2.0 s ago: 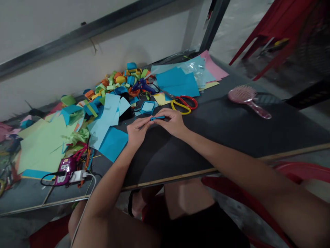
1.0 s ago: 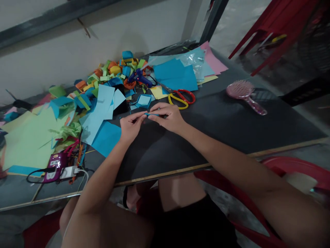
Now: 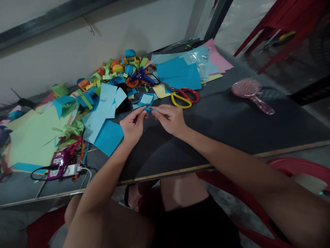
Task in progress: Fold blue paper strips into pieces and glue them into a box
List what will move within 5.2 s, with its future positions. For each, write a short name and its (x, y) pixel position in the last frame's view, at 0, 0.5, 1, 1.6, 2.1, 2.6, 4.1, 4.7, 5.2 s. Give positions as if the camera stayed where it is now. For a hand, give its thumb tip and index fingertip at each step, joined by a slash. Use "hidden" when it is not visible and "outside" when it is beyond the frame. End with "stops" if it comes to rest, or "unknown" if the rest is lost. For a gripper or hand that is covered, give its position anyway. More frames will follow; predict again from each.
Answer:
small folded blue paper strip: (148, 110) (148, 110) (151, 110) (152, 112) (151, 110) (151, 113) (152, 112) (152, 112) (152, 118)
left hand: (145, 110)/(146, 107) (146, 111)/(146, 108) (149, 113)/(147, 108) (149, 114)/(147, 111) (150, 114)/(150, 109) (147, 116)/(153, 111) (150, 114)/(152, 110) (149, 114)/(150, 110) (149, 116)/(148, 114)
right hand: (152, 113)/(146, 112) (151, 112)/(146, 112) (152, 111)/(150, 111) (151, 113)/(151, 113) (153, 115)/(153, 114) (152, 115)/(153, 116) (153, 114)/(151, 113) (153, 113)/(153, 114) (155, 119)/(150, 116)

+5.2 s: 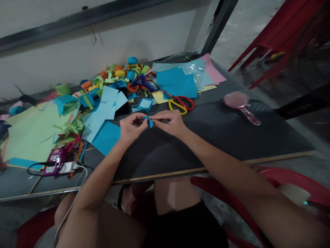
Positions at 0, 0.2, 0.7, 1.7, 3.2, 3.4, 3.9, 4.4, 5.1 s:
small folded blue paper strip: (150, 121) (151, 121) (150, 121) (149, 125) (147, 114) (148, 115) (150, 121) (150, 120) (151, 116)
left hand: (147, 119)/(147, 117) (149, 118)/(148, 118) (151, 119)/(151, 118) (148, 122)/(151, 120) (149, 115)/(148, 114) (148, 116)/(146, 115) (147, 122)/(148, 121) (149, 121)/(149, 114) (153, 121)/(151, 111)
right hand: (152, 122)/(148, 120) (152, 121)/(150, 120) (151, 122)/(152, 121) (149, 122)/(153, 124) (148, 120)/(150, 114) (149, 119)/(149, 109) (150, 125)/(147, 120) (150, 124)/(148, 119) (149, 116)/(152, 119)

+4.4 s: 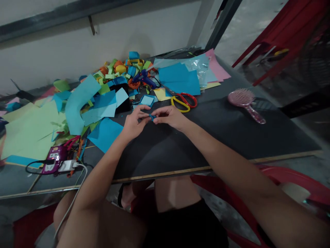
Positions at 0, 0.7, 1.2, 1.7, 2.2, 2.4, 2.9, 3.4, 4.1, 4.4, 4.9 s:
right hand: (152, 122)/(150, 116) (151, 114)/(154, 116) (152, 113)/(154, 118) (152, 114)/(153, 114) (154, 113)/(153, 117) (153, 115)/(152, 116) (149, 121)/(155, 120) stops

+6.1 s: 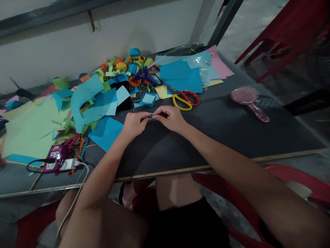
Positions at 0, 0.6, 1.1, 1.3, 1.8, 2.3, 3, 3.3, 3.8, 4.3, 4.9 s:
small folded blue paper strip: (151, 116) (151, 112) (149, 115) (150, 116) (154, 118) (151, 115) (152, 113) (151, 113) (150, 113) (147, 111) (137, 106)
left hand: (149, 118)/(153, 116) (150, 116)/(152, 109) (151, 117)/(151, 113) (153, 117)/(152, 113) (154, 120)/(153, 120) (154, 120)/(153, 123) (154, 117)/(153, 110) (153, 116)/(152, 111) (148, 117)/(151, 110) (148, 114)/(147, 108) (141, 109)/(140, 104)

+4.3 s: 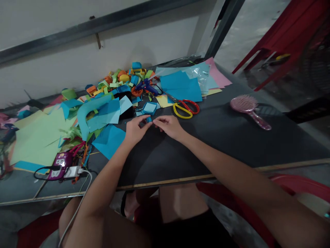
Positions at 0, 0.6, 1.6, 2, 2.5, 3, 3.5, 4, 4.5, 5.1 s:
small folded blue paper strip: (149, 120) (140, 115) hidden hidden hidden hidden (137, 122) (136, 123) (136, 119) (141, 121)
light blue paper box: (150, 108) (150, 108) (150, 108) (149, 110) (146, 117) (151, 116) (157, 112) (137, 113) stops
dark blue glue gun: (146, 87) (146, 87) (146, 87) (146, 87) (146, 87) (146, 87) (146, 87) (146, 87) (147, 87) (162, 72)
left hand: (150, 123)/(150, 117) (144, 117)/(143, 113) (142, 122)/(140, 115) (143, 122)/(140, 115) (150, 125)/(147, 110) (153, 126)/(149, 112) (125, 115)/(112, 107) (138, 124)/(136, 121) (137, 122)/(138, 116) (142, 122)/(141, 114)
right hand: (153, 121)/(153, 125) (153, 123)/(150, 126) (147, 112)/(153, 105) (149, 114)/(154, 108) (146, 120)/(149, 115) (158, 114)/(163, 112) (162, 107)/(157, 121) (182, 107)/(186, 103) (152, 95)/(154, 89) (153, 84)/(164, 73)

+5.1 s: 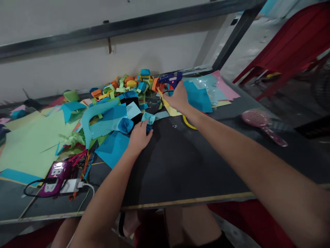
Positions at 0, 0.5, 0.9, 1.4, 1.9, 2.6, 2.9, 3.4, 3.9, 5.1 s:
small folded blue paper strip: (149, 129) (155, 134) (159, 137) (164, 142) (164, 142) (164, 142) (164, 142) (159, 119) (154, 100) (160, 125)
light blue paper box: (148, 120) (148, 120) (148, 120) (148, 120) (148, 120) (148, 120) (148, 120) (148, 120) (158, 114) (174, 127)
dark blue glue gun: (172, 79) (169, 73) (176, 82) (186, 96) (185, 96) (184, 97) (189, 98) (190, 98) (189, 101) (192, 98)
orange paper box: (156, 85) (156, 85) (156, 85) (156, 85) (155, 92) (154, 97) (150, 98) stops
left hand: (151, 130)/(149, 121) (159, 134)/(155, 131) (164, 137)/(160, 132) (160, 111)/(156, 106) (155, 92)/(149, 90) (154, 95)/(152, 103) (169, 149)/(163, 140) (144, 112)/(141, 109) (152, 102)/(149, 101) (163, 127)/(158, 125)
right hand: (162, 91)/(174, 81) (169, 80)/(172, 77) unknown

